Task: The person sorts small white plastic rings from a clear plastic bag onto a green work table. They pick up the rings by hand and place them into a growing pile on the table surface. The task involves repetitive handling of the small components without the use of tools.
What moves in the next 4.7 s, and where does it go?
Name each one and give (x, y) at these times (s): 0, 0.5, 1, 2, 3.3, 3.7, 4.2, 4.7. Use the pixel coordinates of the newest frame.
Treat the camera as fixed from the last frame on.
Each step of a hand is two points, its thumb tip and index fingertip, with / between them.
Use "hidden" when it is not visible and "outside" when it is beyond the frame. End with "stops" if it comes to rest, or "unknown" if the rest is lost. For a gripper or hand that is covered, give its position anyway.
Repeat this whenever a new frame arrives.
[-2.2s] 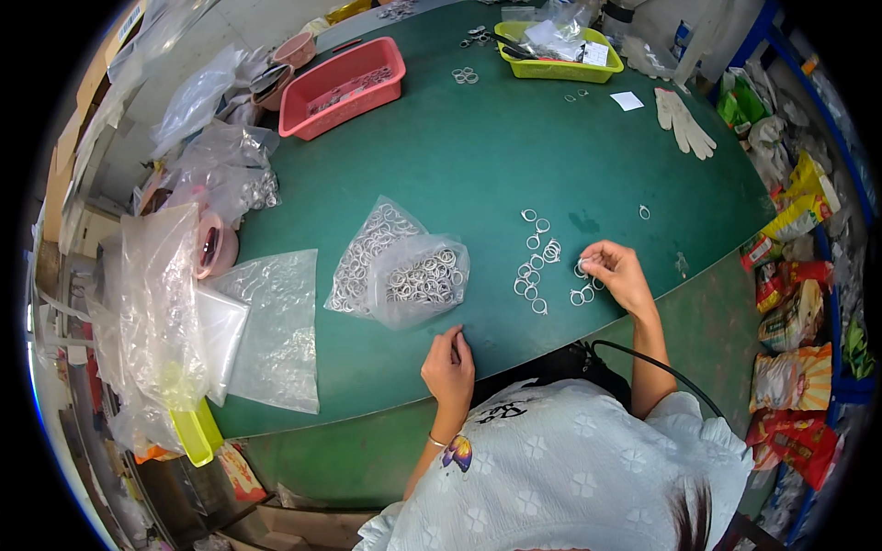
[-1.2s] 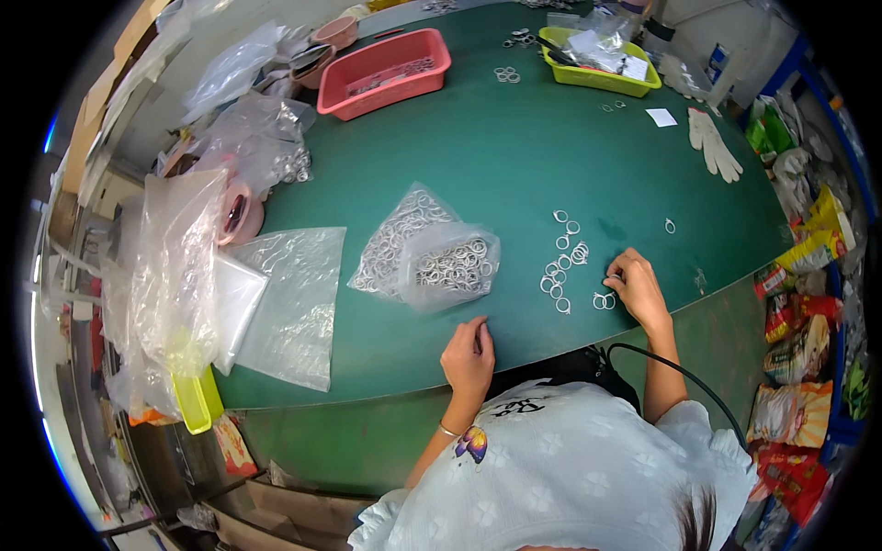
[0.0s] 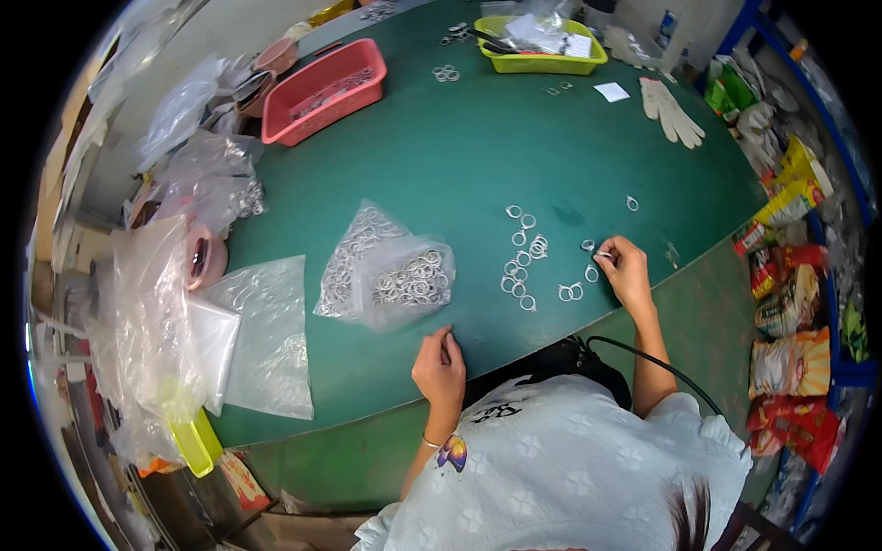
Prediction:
right hand: (599, 260)/(605, 250) (592, 248)/(594, 223) (588, 250)/(590, 237) (585, 272)/(586, 255) (482, 276)/(470, 249) (561, 296)/(563, 277) (567, 293)/(566, 274) (542, 257)/(537, 244)

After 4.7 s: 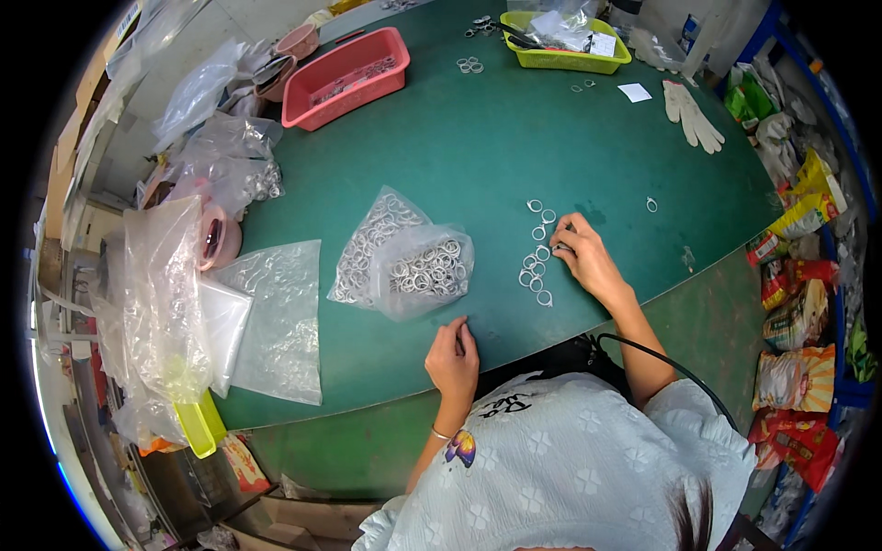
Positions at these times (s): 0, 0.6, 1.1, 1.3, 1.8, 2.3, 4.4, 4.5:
bunch of white plastic rings: (560, 244) (444, 256) hidden hidden hidden hidden hidden hidden
right hand: (557, 254)/(553, 240) (455, 267)/(451, 257) (560, 239)/(563, 229) (558, 236)/(561, 226) (448, 270)/(441, 253) (553, 220)/(559, 213) (472, 268)/(471, 256) (470, 270)/(468, 258)

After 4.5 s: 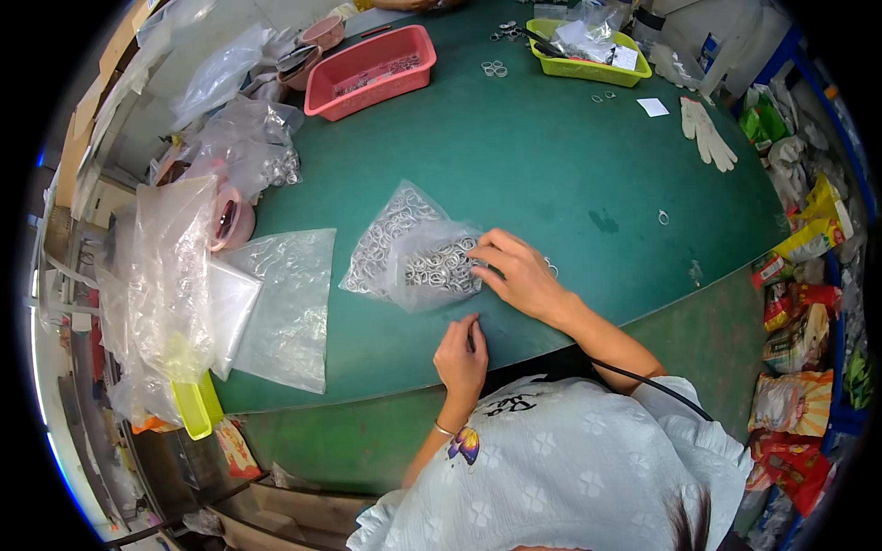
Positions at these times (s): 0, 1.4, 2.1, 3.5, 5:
left hand: (474, 325)/(473, 318) (474, 326)/(474, 319) (473, 325)/(472, 318) (473, 325)/(473, 318) (492, 322)/(490, 311)
right hand: (483, 269)/(482, 257) (554, 290)/(553, 274) (554, 295)/(556, 291) (536, 288)/(534, 271) (527, 289)/(527, 272)

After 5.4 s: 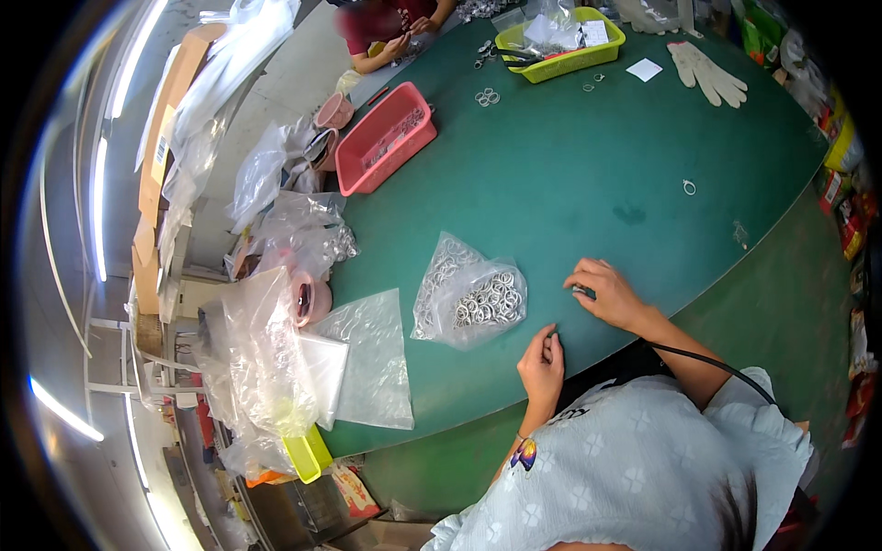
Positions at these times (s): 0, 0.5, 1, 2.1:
right hand: (577, 298)/(570, 287) (574, 293)/(571, 287) (577, 288)/(572, 281) (581, 277)/(576, 271)

